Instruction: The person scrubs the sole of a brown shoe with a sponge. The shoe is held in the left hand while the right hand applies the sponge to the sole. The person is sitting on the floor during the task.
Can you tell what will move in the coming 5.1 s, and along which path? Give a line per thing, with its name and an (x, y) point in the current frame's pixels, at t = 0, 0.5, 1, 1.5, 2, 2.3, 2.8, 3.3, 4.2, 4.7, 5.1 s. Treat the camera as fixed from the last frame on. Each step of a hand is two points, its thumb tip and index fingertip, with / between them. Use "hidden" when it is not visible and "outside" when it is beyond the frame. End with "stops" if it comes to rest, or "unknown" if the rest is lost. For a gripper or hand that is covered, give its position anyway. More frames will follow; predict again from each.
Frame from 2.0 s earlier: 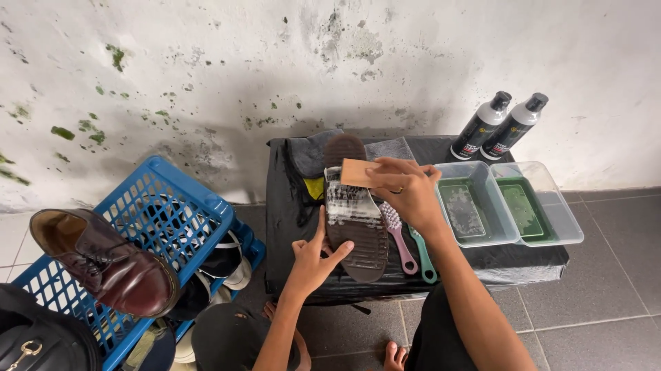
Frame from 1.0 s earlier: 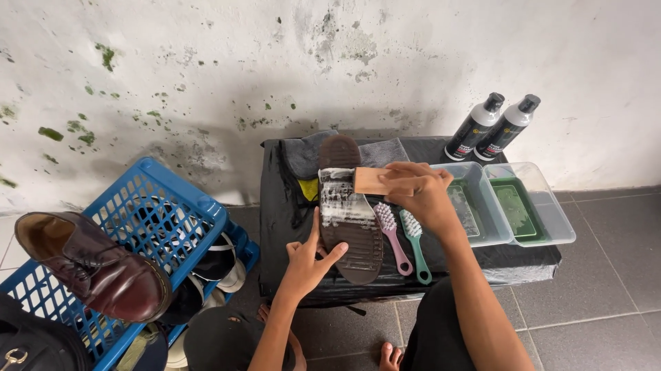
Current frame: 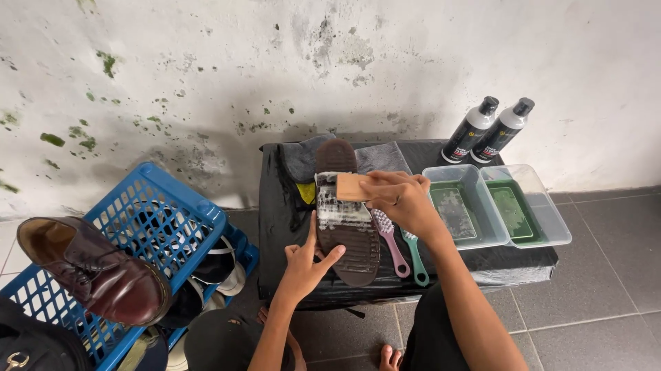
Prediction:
wooden block scrub brush: (356, 188) (352, 208) (349, 188) (349, 210) (342, 204) (333, 211) (333, 201) (339, 197) (349, 205) (348, 217) (351, 212)
right hand: (368, 204)/(357, 189) (368, 224)/(362, 209) (360, 208)/(357, 194) (367, 230)/(362, 216) (355, 225)/(350, 208) (349, 230)/(344, 217) (348, 219)/(344, 211) (353, 215)/(347, 206) (363, 224)/(358, 208) (365, 232)/(356, 215) (368, 231)/(359, 207)

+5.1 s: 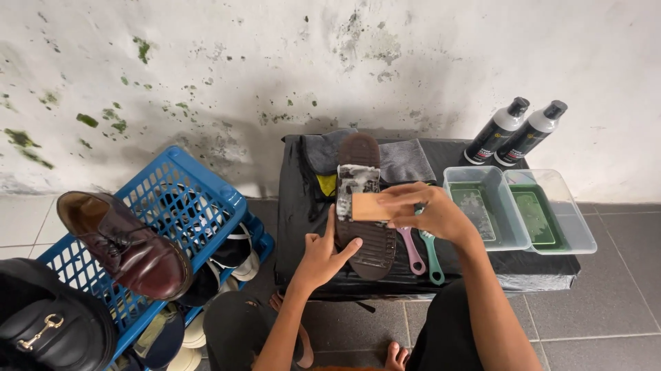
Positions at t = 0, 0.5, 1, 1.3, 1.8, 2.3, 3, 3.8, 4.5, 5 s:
wooden block scrub brush: (371, 206) (368, 189) (370, 196) (369, 195) (362, 187) (363, 198) (364, 193) (368, 203) (361, 207) (359, 187)
right hand: (386, 227)/(379, 202) (385, 214)/(381, 193) (386, 220)/(381, 197) (385, 221)/(383, 198) (371, 214)/(375, 190) (377, 223)/(377, 202) (381, 216)/(379, 197) (382, 224)/(380, 194) (383, 228)/(374, 198) (373, 213)/(376, 186)

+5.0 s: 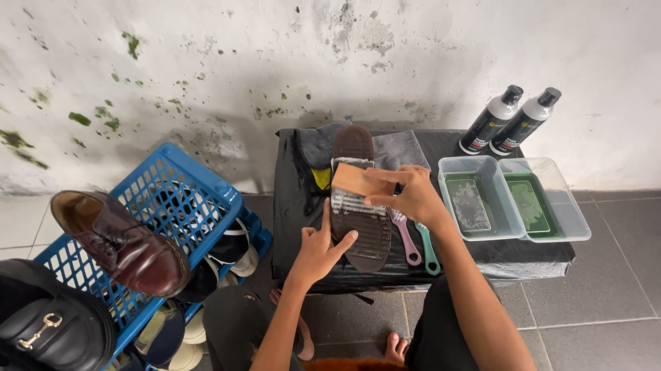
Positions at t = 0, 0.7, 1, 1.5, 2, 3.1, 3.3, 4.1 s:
wooden block scrub brush: (353, 180) (366, 173) (364, 171) (354, 172) (352, 189) (334, 178) (331, 183) (341, 177)
right hand: (368, 206)/(371, 179) (379, 197)/(377, 177) (377, 192)/(373, 170) (366, 189)/(365, 170) (369, 206)/(362, 182) (348, 198)/(342, 179) (348, 199)/(345, 191) (358, 201)/(358, 192)

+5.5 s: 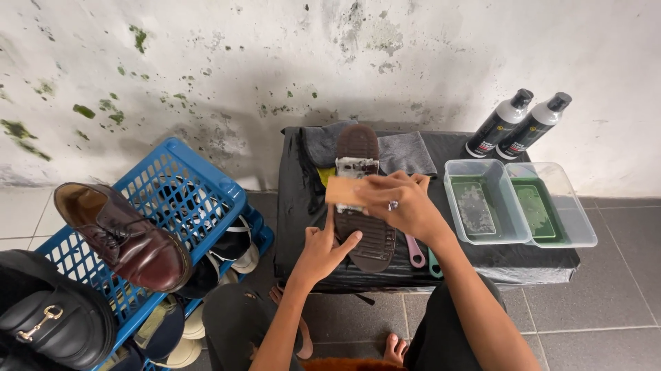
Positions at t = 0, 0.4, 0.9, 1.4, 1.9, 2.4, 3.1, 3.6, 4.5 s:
wooden block scrub brush: (346, 192) (349, 188) (351, 184) (353, 193) (362, 199) (363, 181) (345, 198) (352, 176) (355, 169)
right hand: (364, 209)/(360, 201) (369, 205)/(359, 193) (373, 203)/(360, 189) (375, 208)/(367, 199) (381, 218)/(376, 201) (378, 204)/(378, 190) (366, 213)/(360, 205) (367, 196)/(360, 186) (371, 186)/(363, 177)

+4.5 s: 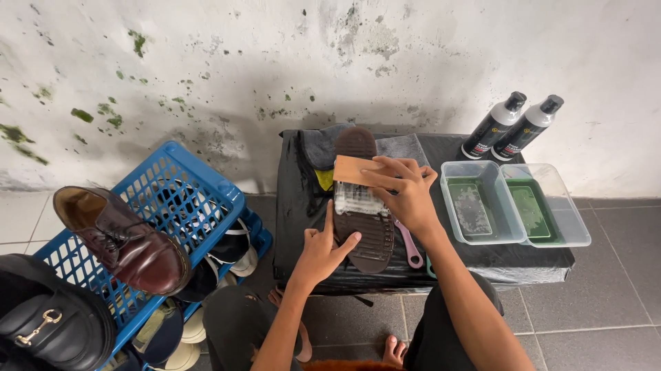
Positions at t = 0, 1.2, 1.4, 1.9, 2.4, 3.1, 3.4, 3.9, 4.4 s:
wooden block scrub brush: (354, 171) (372, 165) (356, 173) (357, 167) (360, 176) (344, 190) (351, 164) (352, 168) (349, 172)
right hand: (370, 188)/(362, 179) (389, 182)/(381, 177) (373, 187)/(364, 186) (375, 181)/(365, 173) (377, 187)/(367, 180) (366, 200)/(354, 192) (371, 178)/(357, 167) (373, 182)/(359, 172) (368, 187)/(353, 175)

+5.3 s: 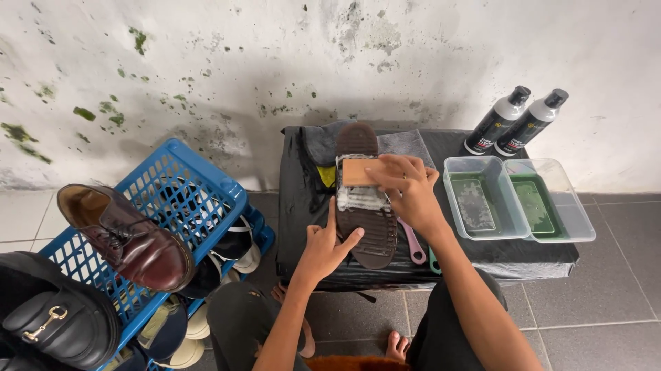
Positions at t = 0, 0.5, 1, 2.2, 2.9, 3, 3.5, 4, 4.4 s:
wooden block scrub brush: (362, 172) (364, 167) (368, 170) (363, 181) (370, 188) (370, 178) (370, 190) (369, 201) (374, 191)
right hand: (383, 184)/(371, 180) (385, 180)/(369, 178) (386, 185)/(374, 174) (384, 195)/(375, 187) (391, 207)/(387, 195) (387, 200)/(386, 188) (393, 213)/(387, 191) (394, 222)/(384, 200) (398, 214)/(389, 193)

